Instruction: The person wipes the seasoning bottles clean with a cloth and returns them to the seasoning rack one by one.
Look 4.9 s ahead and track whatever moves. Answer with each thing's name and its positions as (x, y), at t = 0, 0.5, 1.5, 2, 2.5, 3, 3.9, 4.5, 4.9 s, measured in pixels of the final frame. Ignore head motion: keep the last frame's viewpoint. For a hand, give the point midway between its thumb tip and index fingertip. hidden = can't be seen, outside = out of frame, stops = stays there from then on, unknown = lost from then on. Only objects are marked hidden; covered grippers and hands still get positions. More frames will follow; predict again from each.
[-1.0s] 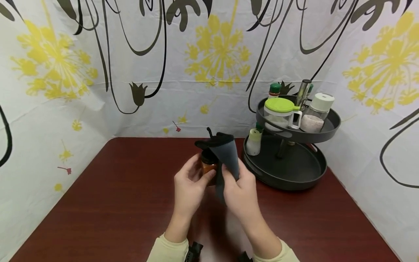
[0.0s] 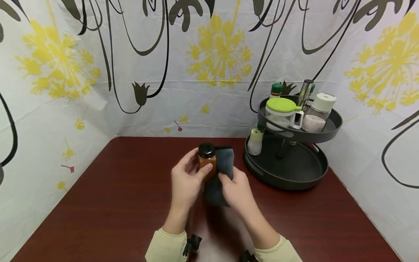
dark gray folded cloth: (222, 172) (223, 165) (226, 161) (223, 173) (225, 166) (223, 153) (221, 160) (224, 151) (223, 170)
left hand: (210, 155) (209, 156) (221, 161) (217, 157) (215, 155) (221, 160) (216, 155) (221, 157) (217, 151)
right hand: (222, 171) (223, 166) (229, 162) (224, 173) (224, 170) (225, 155) (220, 164) (227, 149) (224, 171)

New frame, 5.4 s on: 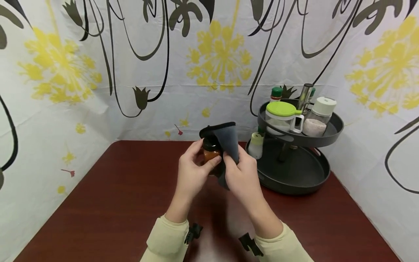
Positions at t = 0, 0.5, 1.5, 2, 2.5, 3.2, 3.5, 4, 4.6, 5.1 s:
orange spice bottle with black cap: (211, 154) (209, 157) (209, 168) (209, 164) stops
dark gray folded cloth: (227, 148) (223, 154) (224, 165) (222, 173) (225, 169) (225, 169) (223, 168) (221, 173) (222, 170) (222, 158)
left hand: (221, 147) (217, 149) (218, 161) (218, 157) stops
right hand: (227, 150) (223, 156) (224, 167) (224, 175) (224, 171) (223, 171) (223, 171) (222, 176) (221, 174) (223, 162)

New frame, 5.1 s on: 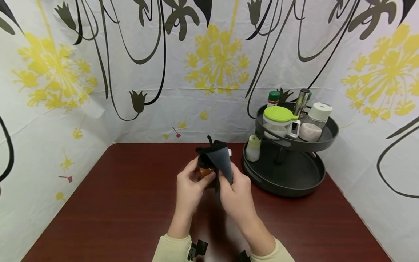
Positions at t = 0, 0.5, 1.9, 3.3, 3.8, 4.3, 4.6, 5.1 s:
orange spice bottle with black cap: (206, 171) (206, 170) (200, 169) (200, 166) (201, 164) (201, 166) (199, 166) (204, 166)
dark gray folded cloth: (221, 164) (221, 172) (217, 166) (218, 189) (219, 185) (222, 183) (217, 192) (220, 188)
left hand: (215, 163) (214, 163) (208, 162) (206, 160) (208, 160) (208, 161) (206, 161) (211, 163)
right hand: (222, 168) (221, 174) (218, 166) (225, 181) (225, 179) (230, 174) (226, 181) (229, 178)

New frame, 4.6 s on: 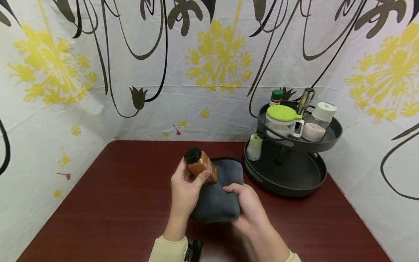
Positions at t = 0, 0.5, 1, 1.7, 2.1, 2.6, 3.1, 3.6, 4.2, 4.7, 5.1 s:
dark gray folded cloth: (218, 191) (221, 187) (226, 182) (225, 182) (225, 181) (225, 185) (224, 186) (223, 187) (225, 184) (228, 177) (226, 183)
right hand: (228, 181) (231, 178) (234, 172) (231, 174) (234, 173) (236, 174) (233, 177) (230, 177) (231, 174) (236, 168) (234, 173)

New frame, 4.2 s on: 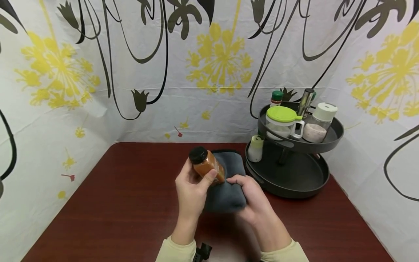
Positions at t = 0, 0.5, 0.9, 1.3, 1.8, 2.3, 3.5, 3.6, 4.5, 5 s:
orange spice bottle with black cap: (207, 164) (204, 165) (202, 162) (208, 165) (211, 164) (201, 161) (205, 161) (205, 161) (190, 159) (185, 169)
dark gray folded cloth: (225, 185) (227, 178) (226, 184) (227, 178) (228, 176) (231, 173) (230, 175) (229, 175) (229, 177) (256, 180)
left hand: (214, 160) (211, 160) (211, 157) (216, 159) (217, 158) (209, 154) (213, 155) (212, 155) (199, 155) (194, 165)
right hand: (231, 175) (236, 169) (233, 174) (231, 171) (233, 170) (243, 165) (239, 167) (238, 168) (244, 172) (265, 174)

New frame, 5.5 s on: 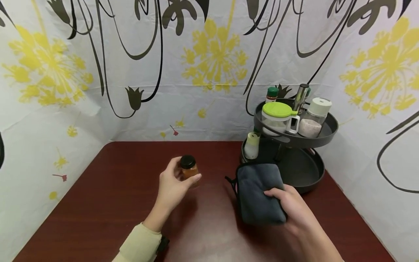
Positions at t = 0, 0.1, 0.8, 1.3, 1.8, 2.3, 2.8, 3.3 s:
orange spice bottle with black cap: (190, 171) (197, 168) (264, 155) (264, 159) stops
dark gray folded cloth: (260, 194) (265, 197) (275, 211) (277, 212) (269, 205) (253, 189) (249, 189) (228, 195)
left hand: (200, 168) (208, 165) (267, 148) (268, 159) (256, 145) (217, 159) (195, 173) (190, 172)
right hand: (267, 186) (271, 189) (280, 202) (281, 203) (274, 195) (261, 179) (257, 177) (234, 182)

